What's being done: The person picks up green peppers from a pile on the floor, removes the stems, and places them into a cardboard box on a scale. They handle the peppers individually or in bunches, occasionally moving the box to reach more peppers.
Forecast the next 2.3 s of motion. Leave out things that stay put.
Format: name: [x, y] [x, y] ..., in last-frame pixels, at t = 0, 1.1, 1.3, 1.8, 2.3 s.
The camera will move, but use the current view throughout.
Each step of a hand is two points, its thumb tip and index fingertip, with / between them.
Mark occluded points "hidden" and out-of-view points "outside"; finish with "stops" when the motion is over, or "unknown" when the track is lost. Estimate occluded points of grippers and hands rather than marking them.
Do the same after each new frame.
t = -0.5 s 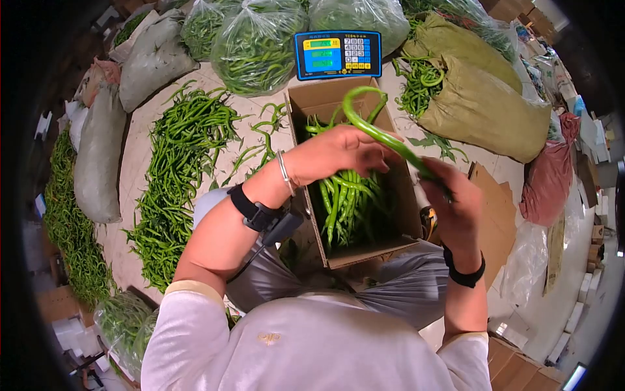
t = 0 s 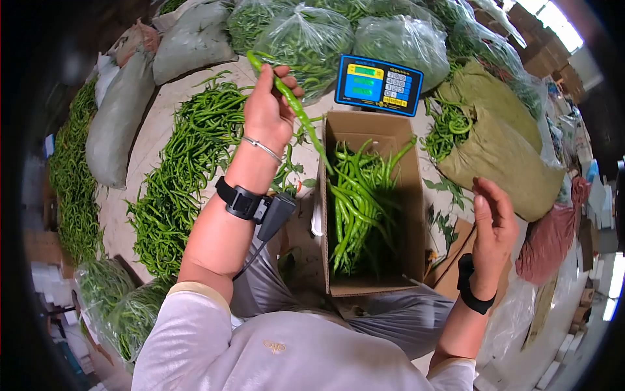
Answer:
long green pepper: [292, 102] [317, 131] [320, 132] [306, 112] [295, 107]
left hand: [264, 67]/[286, 71] [309, 77]/[314, 83] [312, 76]/[317, 81] [296, 71]/[300, 77] [288, 67]/[294, 70]
right hand: [480, 198]/[482, 183] [393, 233]/[393, 224] [393, 214]/[398, 203] [354, 197]/[367, 180] [357, 213]/[361, 183]

